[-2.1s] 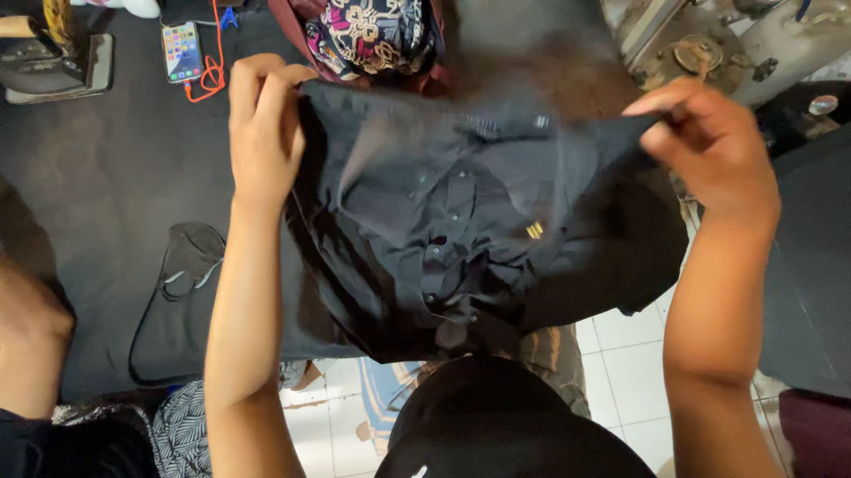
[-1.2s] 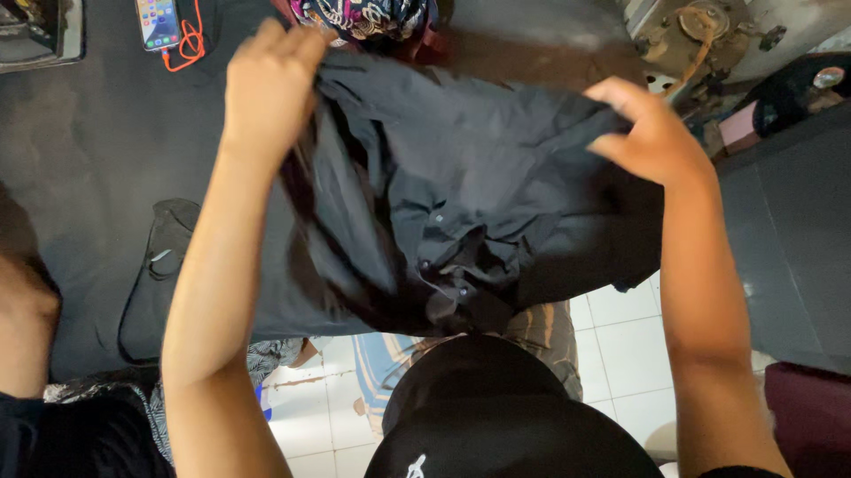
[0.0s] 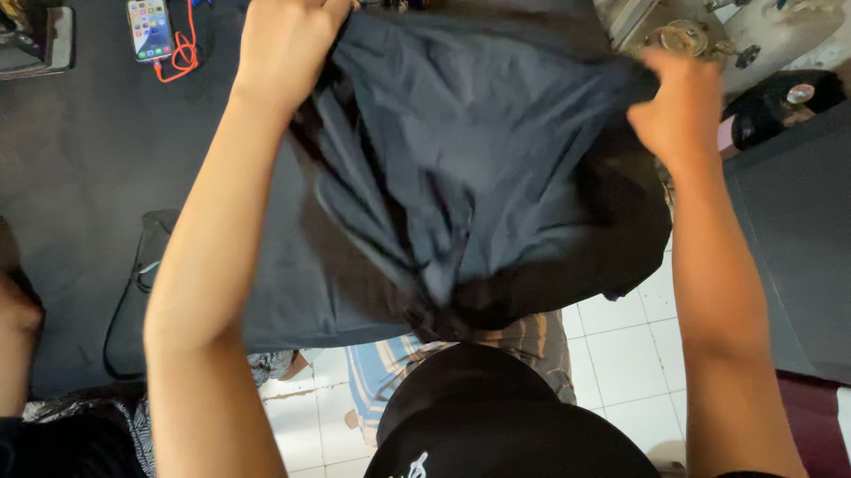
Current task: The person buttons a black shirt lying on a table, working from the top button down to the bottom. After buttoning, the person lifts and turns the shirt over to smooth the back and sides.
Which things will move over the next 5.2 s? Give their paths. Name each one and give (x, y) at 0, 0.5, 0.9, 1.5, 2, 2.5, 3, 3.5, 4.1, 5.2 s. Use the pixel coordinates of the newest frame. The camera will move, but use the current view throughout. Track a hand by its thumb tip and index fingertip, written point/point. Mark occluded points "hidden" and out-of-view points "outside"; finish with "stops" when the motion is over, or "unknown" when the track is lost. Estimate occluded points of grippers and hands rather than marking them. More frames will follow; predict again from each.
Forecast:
black button-up shirt: (465, 153) (457, 109) (446, 187) (645, 97) (588, 131) (526, 157) (480, 166) (474, 155) (432, 165) (415, 166)
left hand: (315, 33)/(335, 7) (287, 128)/(310, 103) (288, 199)/(290, 153) unknown
right hand: (645, 100)/(643, 57) (652, 197)/(625, 157) (552, 274)/(535, 241) (797, 189)/(834, 153) (560, 259)/(597, 196) (503, 265)/(484, 241) (378, 272)/(385, 258) (341, 276)/(351, 268) (279, 292)/(265, 268) (555, 225)/(564, 230)

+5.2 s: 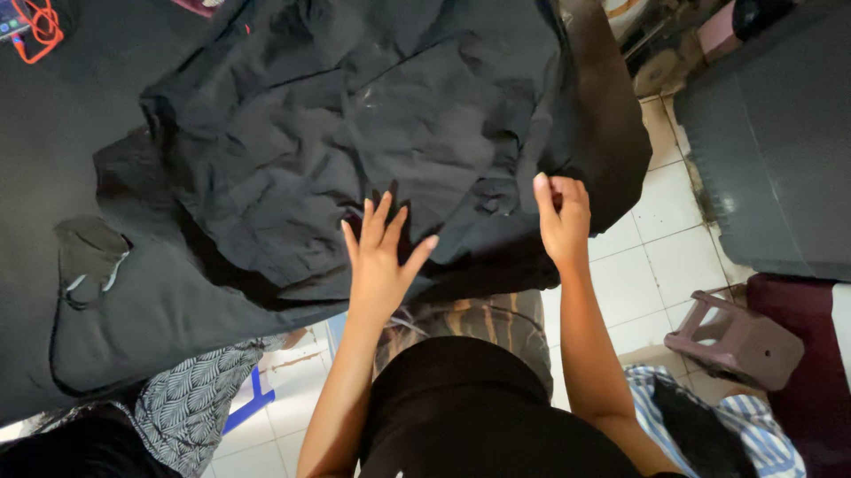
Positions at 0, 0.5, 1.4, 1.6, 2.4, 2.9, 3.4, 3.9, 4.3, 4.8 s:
black button-up shirt: (372, 139) (386, 137) (392, 163) (394, 175) (400, 167) (403, 171) (396, 176) (401, 172) (392, 157) (400, 164)
left hand: (424, 243)/(397, 211) (403, 274)/(399, 225) (371, 154)/(346, 113) (291, 93)/(256, 56) (297, 92)/(284, 78) (299, 88)/(269, 62) (254, 40)/(233, 29) (239, 37)/(238, 30) (259, 47)/(216, 17) (315, 92)/(295, 72)
right hand: (534, 183)/(545, 187) (615, 148)/(615, 154) (541, 89)/(568, 53) (512, 39)/(534, 7) outside outside (479, 107)/(497, 107) (550, 31)/(555, 40) outside outside

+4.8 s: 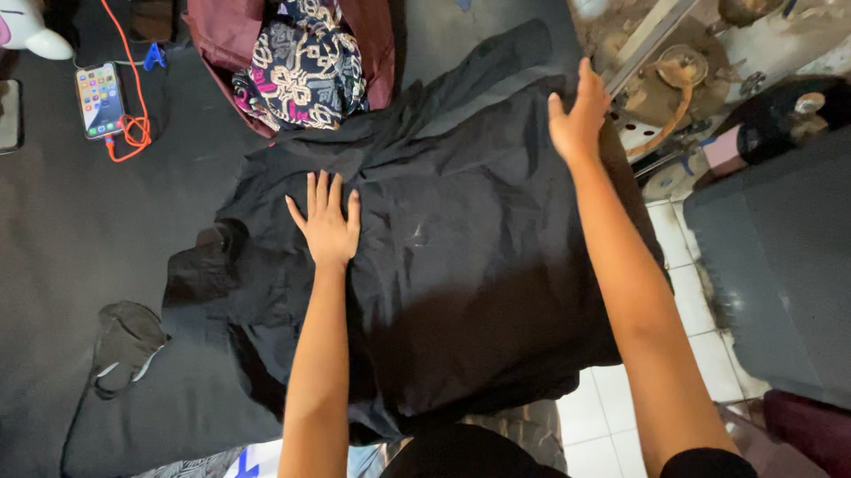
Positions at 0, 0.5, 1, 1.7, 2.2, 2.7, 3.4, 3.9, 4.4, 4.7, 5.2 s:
black button-up shirt: (423, 259) (421, 255) (418, 254) (421, 234) (412, 248) (403, 248) (404, 247) (406, 242) (410, 242) (411, 242) (412, 235)
left hand: (352, 194)/(336, 175) (353, 194)/(334, 175) (354, 196)/(340, 177) (367, 193)/(353, 167) (339, 280)/(319, 257) (286, 256)/(278, 241) (359, 275)/(340, 248) (380, 277)/(366, 252) (383, 276)/(368, 250) (381, 277)/(369, 250) (385, 221)/(375, 194)
right hand: (549, 95)/(575, 61) (459, 143)/(463, 133) (411, 123)/(415, 107) (500, 210)/(507, 178) (422, 288)/(421, 249) (410, 296)/(406, 262) (415, 293)/(409, 261) (420, 293)/(414, 262) (606, 222)/(618, 215) (601, 216)/(620, 222) (565, 178)/(577, 151)

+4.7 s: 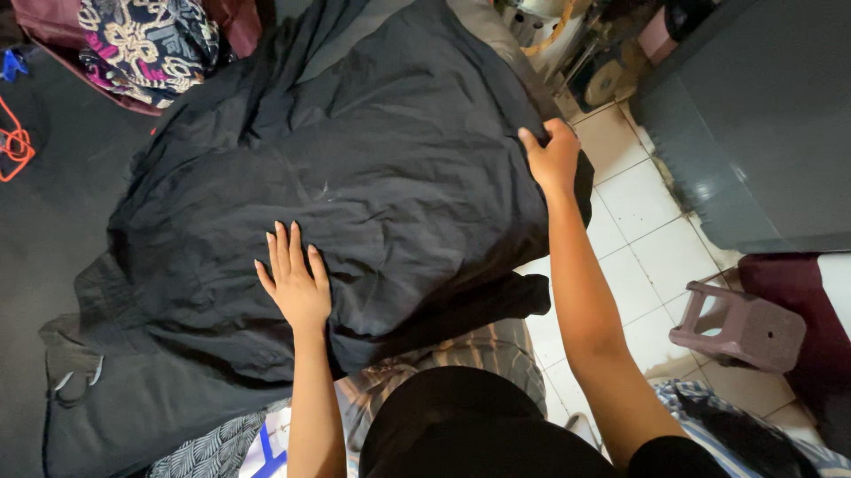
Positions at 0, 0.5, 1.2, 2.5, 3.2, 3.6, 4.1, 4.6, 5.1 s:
black button-up shirt: (332, 206) (331, 198) (330, 200) (341, 210) (334, 221) (339, 220) (329, 222) (315, 223) (327, 218)
left hand: (311, 249)/(292, 225) (298, 191)/(280, 165) (297, 191)/(281, 165) (255, 289)/(228, 270) (229, 388)/(222, 345) (232, 395)/(221, 354) (222, 381)/(206, 340) (203, 376)/(208, 353) (226, 353)/(216, 353)
right hand: (520, 132)/(541, 134) (472, 101)/(479, 68) (442, 80)/(451, 48) (369, 254)/(361, 211) (367, 340)/(351, 310) (378, 308)/(380, 298) (393, 338)/(360, 333) (387, 321)/(349, 296) (430, 243)/(411, 220)

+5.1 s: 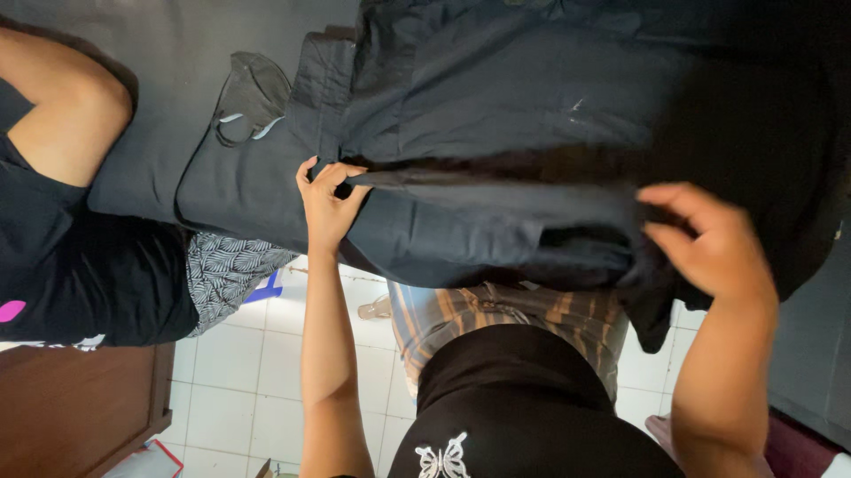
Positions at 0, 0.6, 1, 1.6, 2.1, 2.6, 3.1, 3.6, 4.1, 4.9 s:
black button-up shirt: (572, 133) (562, 126) (563, 116) (554, 108) (569, 123) (574, 114) (587, 116) (592, 111) (570, 107) (576, 114)
left hand: (371, 182)/(364, 176) (369, 163)/(349, 140) (367, 154)/(347, 137) (355, 158)/(329, 137) (473, 140)/(438, 102) (458, 96)/(445, 90) (565, 190)/(570, 158) (538, 141)/(528, 138) (536, 122)/(521, 119) (566, 147)/(555, 144)
right hand: (646, 224)/(650, 192) (711, 100)/(715, 59) (542, 134)/(570, 109) (512, 105)/(532, 48) (585, 205)/(601, 165) (652, 269)/(656, 233) (691, 261)/(693, 236) (787, 238)/(797, 225) (758, 191)/(779, 190) (761, 231)/(773, 226)

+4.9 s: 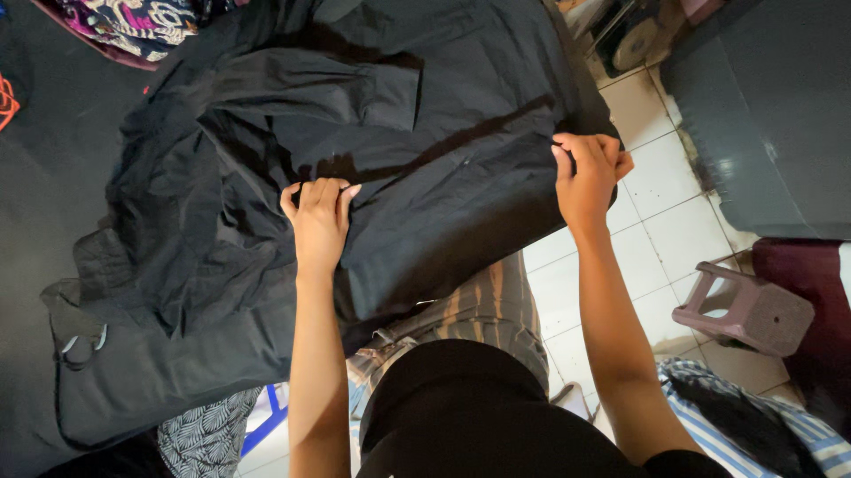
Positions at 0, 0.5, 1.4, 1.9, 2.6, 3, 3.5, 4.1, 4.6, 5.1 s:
black button-up shirt: (339, 159) (343, 155) (338, 162) (339, 172) (332, 179) (336, 180) (336, 170) (325, 172) (329, 162) (335, 161)
left hand: (353, 188)/(345, 190) (346, 168)/(337, 182) (314, 184)/(311, 183) (201, 303)/(188, 312) (131, 348)/(144, 335) (169, 331)/(161, 330) (223, 243)/(199, 247) (263, 252)/(251, 257) (327, 225)/(315, 204) (331, 232)/(314, 203)
right hand: (554, 149)/(556, 140) (552, 136)/(563, 126) (548, 97)/(560, 109) (412, 195)/(407, 159) (394, 207)/(385, 171) (394, 209)/(387, 173) (320, 200)/(319, 181) (305, 236)/(301, 225) (364, 231)/(346, 209) (440, 184)/(450, 143)

